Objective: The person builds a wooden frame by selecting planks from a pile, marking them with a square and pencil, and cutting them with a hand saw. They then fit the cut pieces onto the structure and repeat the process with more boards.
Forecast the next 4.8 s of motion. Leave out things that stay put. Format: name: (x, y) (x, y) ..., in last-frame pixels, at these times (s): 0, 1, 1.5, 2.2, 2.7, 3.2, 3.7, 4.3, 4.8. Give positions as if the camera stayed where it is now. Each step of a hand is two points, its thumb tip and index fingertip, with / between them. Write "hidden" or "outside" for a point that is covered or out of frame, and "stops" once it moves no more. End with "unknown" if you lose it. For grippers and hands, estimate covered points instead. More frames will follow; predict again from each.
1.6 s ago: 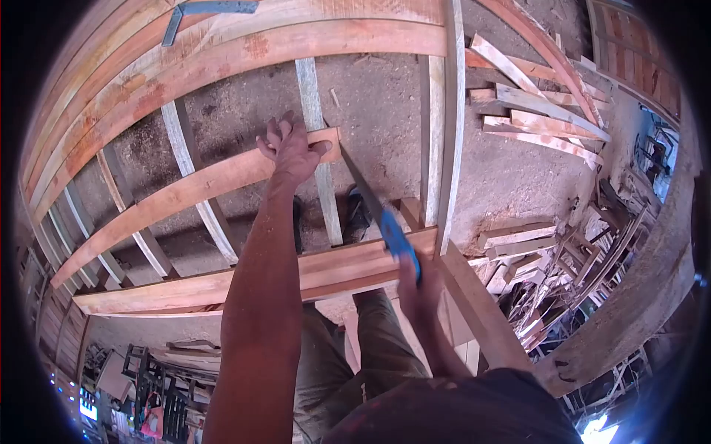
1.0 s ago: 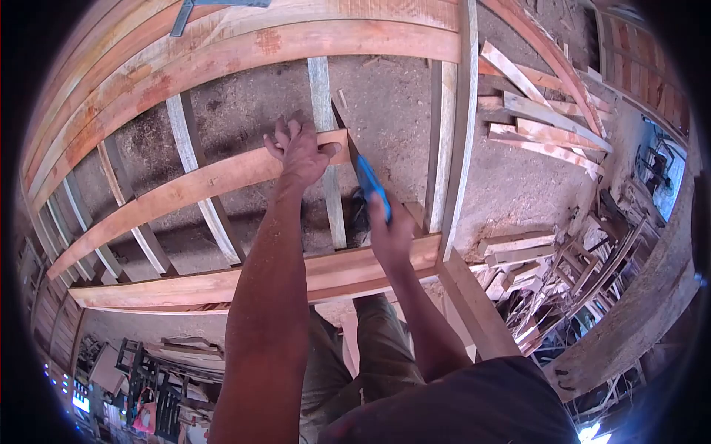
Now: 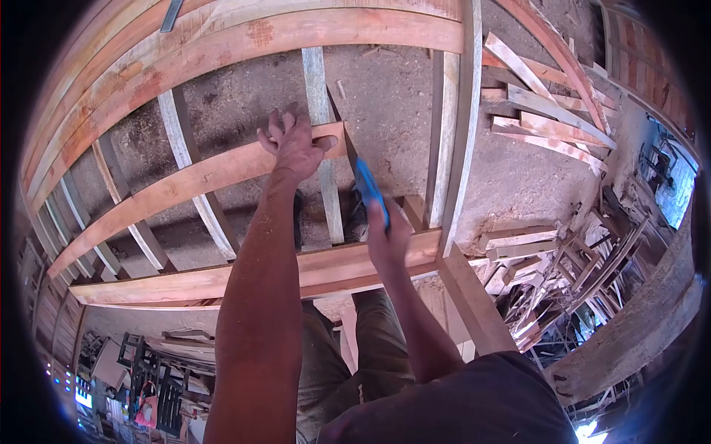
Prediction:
hand saw with blue handle: (360, 166) (336, 101) outside stops
reddish wooden plank: (189, 182) (176, 186) (198, 190) (294, 226) (318, 248) (325, 245) (319, 240) (317, 242) (309, 244)
left hand: (333, 144)/(305, 120) (320, 138)/(301, 114) (305, 149)/(279, 112) (226, 249)/(204, 233) (271, 264)/(248, 249) (278, 260)/(253, 252) (273, 257)/(251, 239) (273, 262)/(256, 239) (272, 262)/(256, 241)
right hand: (373, 203)/(374, 196) (349, 196)/(348, 164) (295, 105)/(299, 71) (359, 224)/(402, 206) (389, 242)/(425, 225) (392, 237)/(426, 219) (391, 237)/(427, 220) (392, 238)/(424, 220) (389, 221)/(406, 207)

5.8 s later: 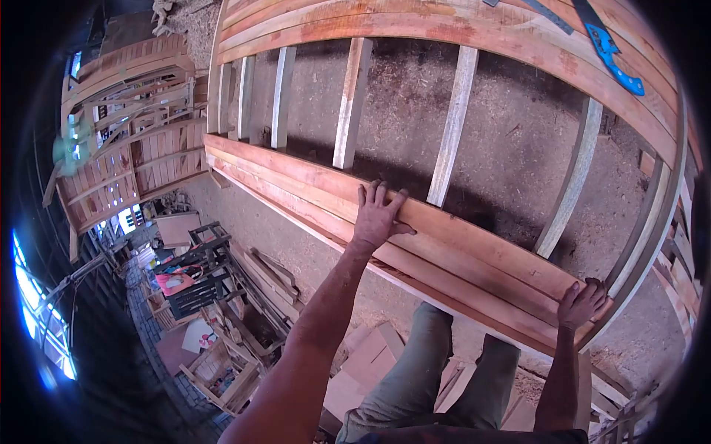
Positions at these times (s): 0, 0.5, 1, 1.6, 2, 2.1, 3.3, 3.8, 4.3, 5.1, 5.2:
reddish wooden plank: (413, 215) (423, 213) (428, 219) (476, 237) (486, 243) (508, 256) (530, 276) stops
wooden plank with dark stained side: (688, 292) (688, 292) (688, 292) (688, 292) (688, 292) (688, 292) (688, 292) (683, 312) (647, 330) (592, 341) (578, 328)
left hand: (412, 231)/(405, 190) (412, 228)/(407, 187) (404, 222)/(402, 190) (401, 228)/(403, 180) (435, 226)/(435, 185) (468, 221)/(459, 188) (665, 138)/(660, 97) (652, 113)/(650, 84) (646, 246)/(628, 229) (461, 307)/(441, 323) (414, 299)/(393, 325)
right hand: (580, 282)/(591, 279) (580, 281)/(590, 278) (579, 283)/(592, 282) (579, 286)/(592, 285) (585, 290)/(601, 283) (592, 293)/(609, 284) (662, 262)/(656, 260) (667, 303)/(665, 303) (574, 337)/(571, 330) (579, 351)/(567, 333) (602, 345)/(587, 322)

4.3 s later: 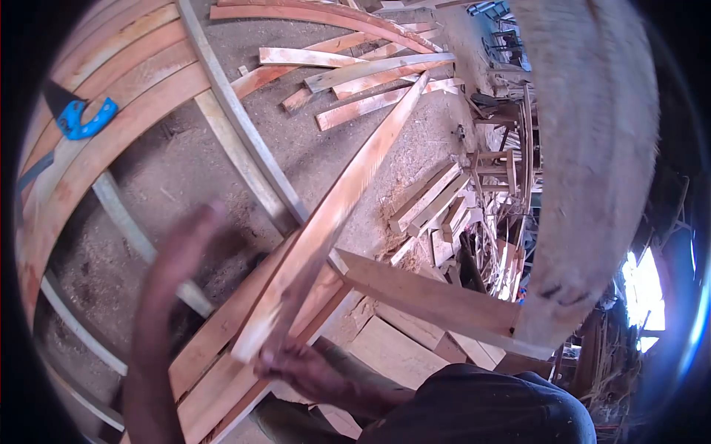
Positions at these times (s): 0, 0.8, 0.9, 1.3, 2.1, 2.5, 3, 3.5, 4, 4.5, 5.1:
wooden plank with dark stained side: (339, 205) (288, 316) (278, 313) (259, 316) (198, 338) (124, 409) (117, 400) (107, 368) (102, 366) hidden hidden
left hand: (216, 207)/(209, 207) (219, 441)/outside outside (149, 443)/outside (173, 407)/(162, 391) unknown
right hand: (271, 355)/(262, 355) (313, 318)/(290, 323) (310, 299)/(279, 307) (251, 364)/(248, 371) (249, 399)/(238, 391) (266, 224)/(260, 231) (163, 343)/(159, 343) (207, 300)/(204, 296) (200, 255)/(186, 228) outside unknown

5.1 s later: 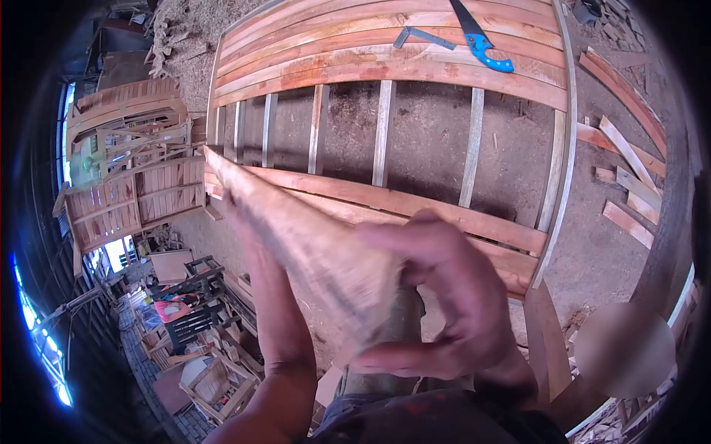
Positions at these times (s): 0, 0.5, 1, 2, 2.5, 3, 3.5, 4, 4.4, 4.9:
wooden plank with dark stained side: (283, 222) (315, 214) (248, 209) (210, 224) (142, 306) (138, 325) (169, 294) (259, 206) (356, 156) (394, 126)
left hand: (227, 189)/(248, 170) (322, 223)/(336, 224) (268, 207)/(269, 215) (235, 209)/(253, 201) (133, 322)/(126, 290) (128, 347)/(121, 330) (180, 308)/(192, 294) (337, 241)/(346, 243) (419, 184)/(423, 186) (429, 112)/(419, 123)
right hand: (357, 354)/(371, 228) (487, 307)/(498, 289) (460, 368)/(467, 356) (377, 435)/(419, 383) outside/(108, 412) outside/(110, 430) outside/(191, 423) (448, 315)/(467, 290) (497, 209)/(499, 197) (502, 167)/(506, 159)

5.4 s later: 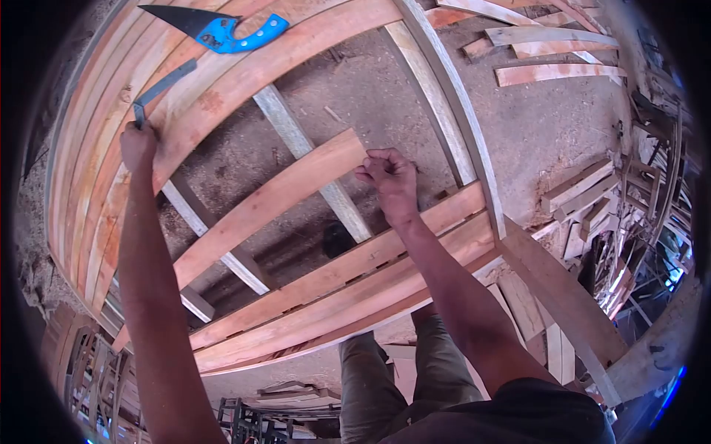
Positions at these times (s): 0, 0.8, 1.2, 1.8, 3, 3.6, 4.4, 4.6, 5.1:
wooden plank with dark stained side: (244, 220) (255, 249) (255, 249) (255, 224) (338, 251) (345, 242) (372, 222) (271, 279) (328, 243)
metal try square: (156, 91) (339, 151) (162, 98) stops
left hand: (148, 122)/(137, 128) (303, 156)/(297, 136) (155, 126)/(145, 136) (199, 260)/(185, 263) (286, 269)/(264, 276) (283, 263)/(258, 256) (284, 262)/(259, 259) (290, 258)/(263, 256) (282, 267)/(260, 259)

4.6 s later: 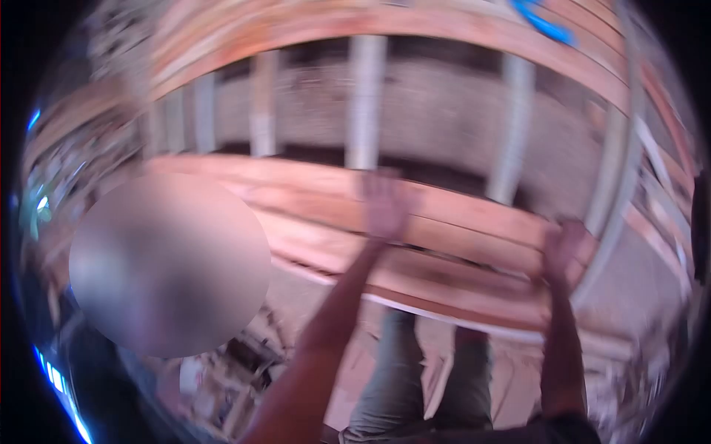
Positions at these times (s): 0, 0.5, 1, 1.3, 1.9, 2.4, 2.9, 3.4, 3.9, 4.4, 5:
wooden plank with dark stained side: (378, 194) (459, 209) (506, 228) stops
pale wooden plank with knot: (688, 228) (688, 228) (688, 228) (688, 228) (688, 228) (678, 183) (689, 192) (660, 271) (656, 336) (604, 369) (569, 361)
left hand: (416, 192)/(394, 169) (398, 193)/(385, 170) (598, 43)/(595, 20) (594, 41)/(581, 14) (601, 43)/(588, 18) (597, 45)/(586, 22) (599, 42)/(587, 19) (614, 118)/(599, 86) (549, 362)/(545, 350) (318, 349)/(333, 331) (519, 327)/(554, 253)
right hand: (547, 226)/(558, 217) (552, 220)/(558, 215) (561, 226)/(570, 213) (563, 227)/(574, 210) (627, 184)/(622, 193) (637, 181)/(640, 185) (645, 223)/(644, 222) (571, 315)/(568, 304) (498, 388)/(490, 385) (573, 296)/(566, 285) (304, 326)/(307, 306)

